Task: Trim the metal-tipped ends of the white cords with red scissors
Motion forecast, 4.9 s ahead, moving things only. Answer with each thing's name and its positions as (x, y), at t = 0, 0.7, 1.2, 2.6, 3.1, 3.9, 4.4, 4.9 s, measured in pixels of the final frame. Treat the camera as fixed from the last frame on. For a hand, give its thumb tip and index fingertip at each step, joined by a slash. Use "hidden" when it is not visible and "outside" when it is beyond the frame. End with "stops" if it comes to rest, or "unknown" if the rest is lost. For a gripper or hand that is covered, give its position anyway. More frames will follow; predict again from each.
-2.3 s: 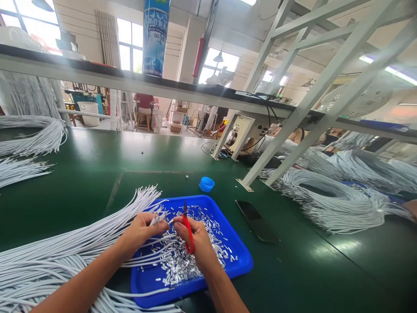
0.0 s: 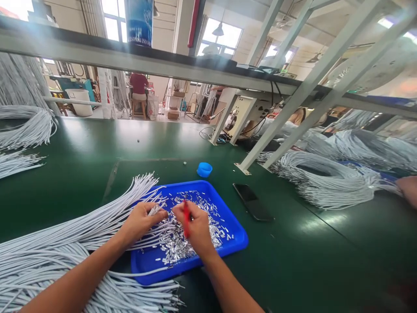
red scissors: (186, 217) (179, 219) (178, 222) (195, 204) (195, 208) (194, 211) (184, 215) (182, 221)
left hand: (169, 212)/(165, 216) (163, 202)/(160, 202) (161, 203)/(163, 203) (168, 214)/(165, 219) (170, 214)/(164, 222) (170, 215)/(166, 222) (171, 221)/(170, 222) (162, 202)/(162, 201)
right hand: (181, 204)/(179, 214) (167, 216)/(170, 219) (169, 217)/(182, 227) (186, 197)/(186, 209) (187, 199)/(187, 214) (187, 201)/(188, 216) (169, 211)/(168, 215) (170, 216)/(182, 227)

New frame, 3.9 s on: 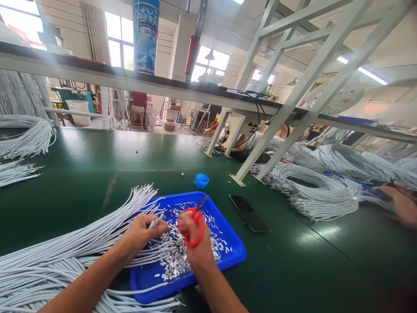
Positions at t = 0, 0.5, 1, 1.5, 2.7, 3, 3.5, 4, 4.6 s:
red scissors: (194, 222) (184, 227) (182, 233) (181, 235) (207, 216) (190, 221) (176, 227) (192, 222) (176, 230)
left hand: (171, 226)/(167, 234) (172, 232)/(171, 234) (163, 213)/(162, 212) (162, 214)/(163, 214) (168, 225)/(167, 217) (168, 220)/(167, 222) (164, 215)/(162, 214) (160, 222)/(161, 215) (158, 212)/(156, 212)
right hand: (187, 212)/(188, 227) (170, 222)/(169, 227) (170, 228)/(182, 239) (169, 231)/(188, 241) (196, 205)/(193, 216) (181, 215)/(184, 218) (178, 221)/(179, 224) (182, 214)/(182, 221) (167, 227)/(178, 233)

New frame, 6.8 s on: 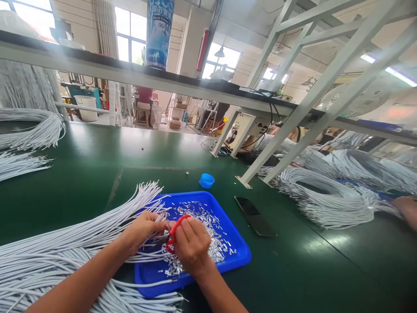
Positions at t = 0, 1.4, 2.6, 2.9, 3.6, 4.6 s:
red scissors: (176, 232) (192, 223) (189, 220) (184, 230) (182, 233) (191, 222)
bunch of white cords: hidden (147, 240) (139, 239) stops
right hand: (174, 222)/(175, 231) (180, 217)/(176, 221) (180, 216)/(186, 224) (173, 225)/(186, 234) (172, 230)/(190, 239) (177, 218)/(175, 220)

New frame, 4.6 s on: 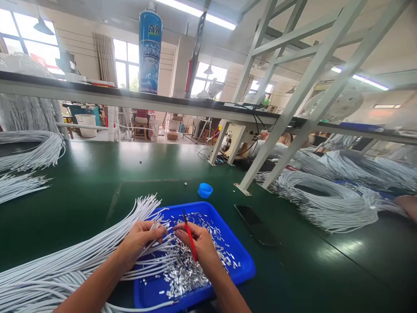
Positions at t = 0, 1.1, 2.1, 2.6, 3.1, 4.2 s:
red scissors: (190, 236) (181, 241) (177, 248) (173, 241) (195, 233) (183, 248)
left hand: (167, 228)/(162, 240) (163, 229)/(161, 232) (164, 226)/(163, 236) (167, 233)/(156, 246) unknown
right hand: (175, 232)/(174, 235) (171, 237)/(173, 233) (167, 245)/(182, 255) (167, 234)/(169, 242) (184, 221)/(186, 232) (171, 246)/(182, 258)

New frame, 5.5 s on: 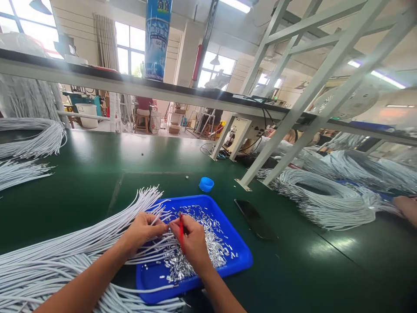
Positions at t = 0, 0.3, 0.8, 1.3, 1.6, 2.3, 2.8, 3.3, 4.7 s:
red scissors: (182, 231) (203, 220) (182, 238) (180, 239) (179, 239) (186, 232) (193, 228) (183, 238) (187, 230)
left hand: (172, 227)/(164, 236) (170, 227)/(168, 225) (164, 220)/(162, 220) (166, 216)/(160, 223) (167, 220)/(163, 222) (173, 232)/(162, 241) (169, 222)/(169, 220) (167, 217)/(165, 218) (173, 228)/(168, 234)
right hand: (171, 224)/(173, 232) (192, 211)/(191, 222) (172, 230)/(186, 240) (171, 234)/(188, 244) (171, 234)/(188, 244) (173, 229)/(172, 236) (183, 219)/(185, 226) (174, 232)/(189, 244) (175, 224)/(173, 226)

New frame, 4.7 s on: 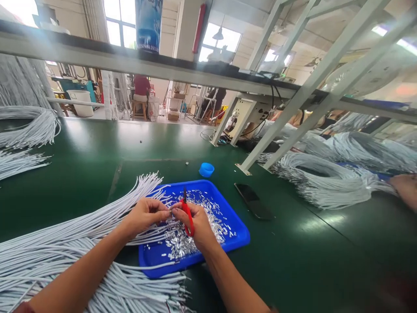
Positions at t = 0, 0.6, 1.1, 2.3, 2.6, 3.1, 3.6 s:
red scissors: (186, 213) (216, 197) (208, 199) (195, 209) (182, 219) (182, 222) (187, 212)
bunch of white cords: (140, 233) (131, 226) (107, 292) (126, 256) stops
left hand: (172, 212)/(168, 217) (160, 236)/(166, 203) (148, 301)/(165, 266) (175, 206)/(169, 211) (169, 196)/(159, 206) (171, 201)/(165, 210) (173, 206)/(167, 218)
right hand: (175, 208)/(172, 210) (210, 188)/(205, 197) (202, 192)/(200, 202) (182, 201)/(179, 210) (173, 215)/(185, 224) (172, 216)/(187, 226) (177, 206)/(174, 208)

